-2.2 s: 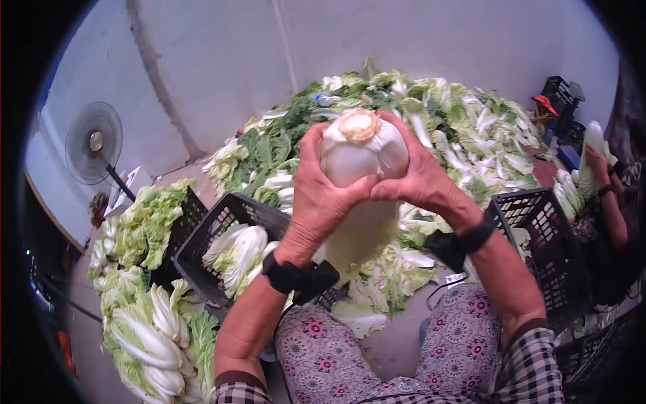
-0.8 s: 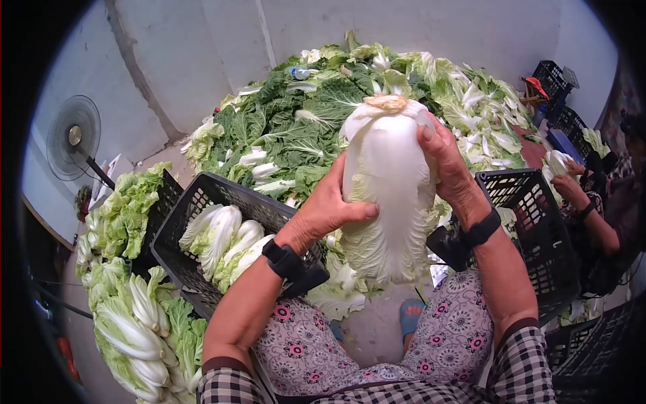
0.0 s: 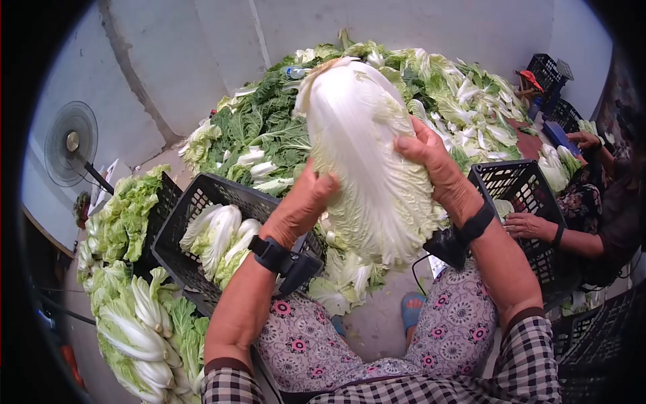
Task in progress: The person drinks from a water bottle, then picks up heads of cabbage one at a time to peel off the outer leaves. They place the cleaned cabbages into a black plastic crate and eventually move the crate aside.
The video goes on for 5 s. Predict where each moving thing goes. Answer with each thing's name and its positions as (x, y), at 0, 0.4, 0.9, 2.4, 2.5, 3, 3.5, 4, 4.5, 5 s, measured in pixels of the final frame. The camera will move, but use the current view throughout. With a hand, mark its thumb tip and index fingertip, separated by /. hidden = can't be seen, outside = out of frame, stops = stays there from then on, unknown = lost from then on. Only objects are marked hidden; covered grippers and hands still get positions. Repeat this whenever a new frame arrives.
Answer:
napa cabbage: (365, 160) (347, 154) (371, 127) (503, 218) stops
napa cabbage: hidden hidden hidden hidden hidden (274, 270) (274, 270) (284, 273) (255, 262) (199, 186)
left hand: (338, 175)/(341, 153) (303, 168)/(327, 145) (298, 154)/(313, 138) (306, 169)/(312, 166) (300, 168)/(305, 163) (226, 225)/(227, 222) (263, 242)/(260, 238) (300, 264)/(293, 243) (258, 252)/(240, 231) (245, 156)/(205, 101)
right hand: (398, 142)/(383, 117) (400, 180)/(368, 150) (435, 128)/(388, 111) (504, 243)/(501, 238) (501, 244)/(497, 243) (527, 191)/(527, 183) (416, 163)/(408, 146) (384, 201)/(378, 186) (384, 210)/(376, 193) (338, 195)/(353, 81)

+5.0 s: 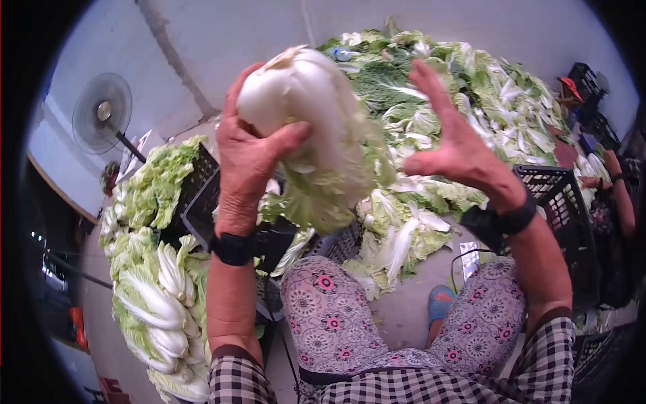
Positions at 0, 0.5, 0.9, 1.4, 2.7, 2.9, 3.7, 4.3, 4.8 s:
napa cabbage: (311, 133) (459, 157) (439, 146) (444, 157) (571, 219) (572, 214) (544, 234) hidden hidden
left hand: (313, 124)/(268, 66) (447, 182)/(391, 109) (415, 152)/(409, 137) (407, 151)/(406, 141) (422, 172)/(423, 162) (427, 174)/(421, 166) (433, 181)/(427, 173) (411, 182)/(411, 172) (277, 216)/(273, 210)
right hand: (399, 175)/(419, 65) (449, 145)/(438, 116) (440, 179)/(447, 121) (430, 186)/(425, 138) (573, 228)/(575, 211) (573, 222)/(576, 204) (538, 249)/(539, 238) (509, 218)/(509, 190) (466, 272)/(459, 255)

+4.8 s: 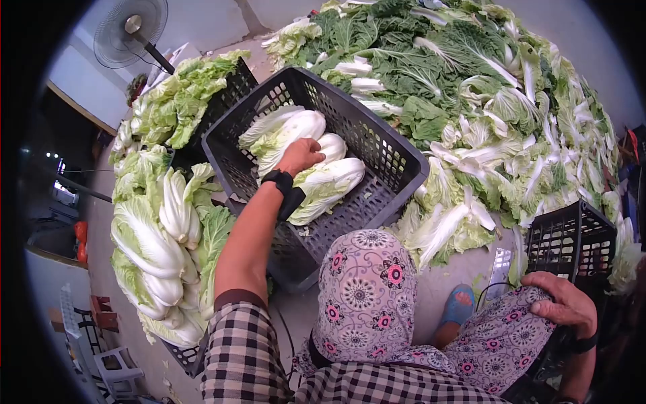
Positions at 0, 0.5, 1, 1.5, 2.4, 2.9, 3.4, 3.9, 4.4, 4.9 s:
napa cabbage: (325, 188) (322, 187) (321, 144) (607, 194) (582, 171) (622, 255) (581, 275) (580, 310) stops
left hand: (323, 158)/(318, 149) (358, 188)/(353, 163) (306, 119)/(287, 104) (598, 126)/(534, 29) (587, 189)/(549, 129) (554, 172)/(545, 152) (548, 182)/(540, 166) (543, 185)/(533, 167) (522, 190)/(512, 174) (538, 222)/(524, 198)
right hand: (538, 312)/(527, 283) (524, 297)/(516, 272) (533, 308)/(527, 274) (565, 238)/(609, 142) (575, 230)/(583, 125) (624, 263)/(633, 245) (578, 285)/(593, 271) (577, 317)/(580, 300) (469, 353)/(470, 354) outside

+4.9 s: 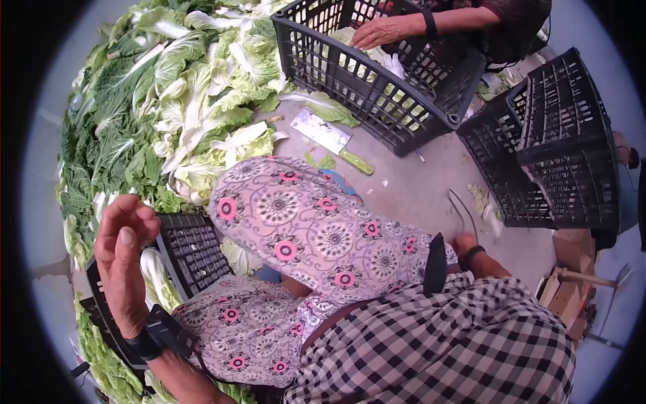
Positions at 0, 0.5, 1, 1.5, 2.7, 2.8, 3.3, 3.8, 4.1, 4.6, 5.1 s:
napa cabbage: (139, 294) (139, 294) (139, 294) (141, 297) (91, 311) (71, 308) (121, 215) (285, 24) outside (389, 54) (409, 68)
napa cabbage: (159, 308) (159, 308) (159, 308) (159, 308) (159, 308) (159, 308) (159, 308) (159, 308) (159, 308) (159, 308) (153, 283)
left hand: (126, 229)/(135, 198) (121, 261)/(128, 206) (101, 359)/(95, 341) (147, 275)/(137, 272) unknown
right hand: (452, 245)/(456, 245) (488, 294)/(489, 300) (365, 160)/(357, 157) (229, 93)/(225, 89) (127, 252)/(67, 137) unknown

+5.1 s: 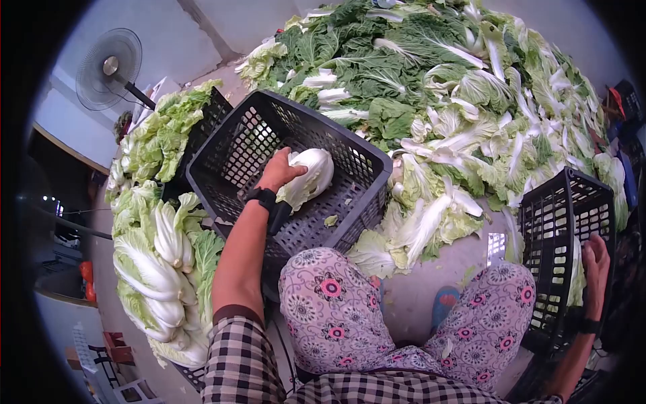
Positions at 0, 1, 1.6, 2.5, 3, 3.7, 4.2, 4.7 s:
napa cabbage: (305, 177) (244, 129) (501, 191) (628, 216) (586, 274) hidden hidden hidden
left hand: (305, 171)/(287, 148) (239, 136)/(214, 98) (531, 326)/(543, 121) (475, 178)/(465, 143) (478, 183)/(463, 147) (262, 277)/(257, 253) (250, 272)/(257, 266) (267, 271)/(266, 255)
right hand: (590, 247)/(593, 235) (539, 245)/(560, 185) (522, 298)/(532, 216) unknown

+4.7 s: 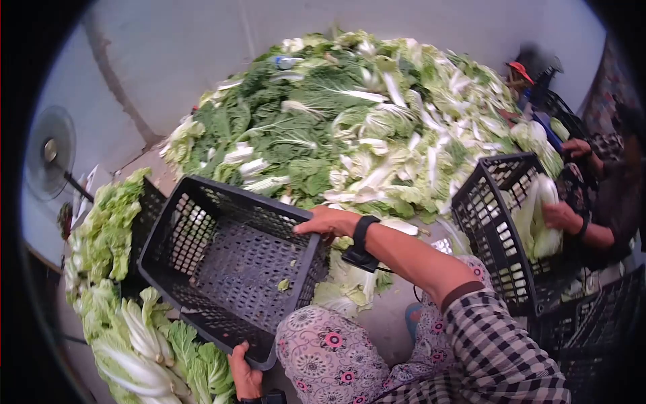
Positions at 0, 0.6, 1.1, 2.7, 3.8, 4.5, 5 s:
black plastic crate: (234, 265) (239, 267) (241, 280) (603, 217) hidden hidden hidden
left hand: (244, 345)/(237, 332) (254, 369)/(247, 351) (271, 363)/(254, 346) outside/(85, 359) unknown
right hand: (297, 232)/(307, 232) (313, 233)/(308, 228) (329, 249)/(316, 241) (527, 378)/(570, 327) unknown

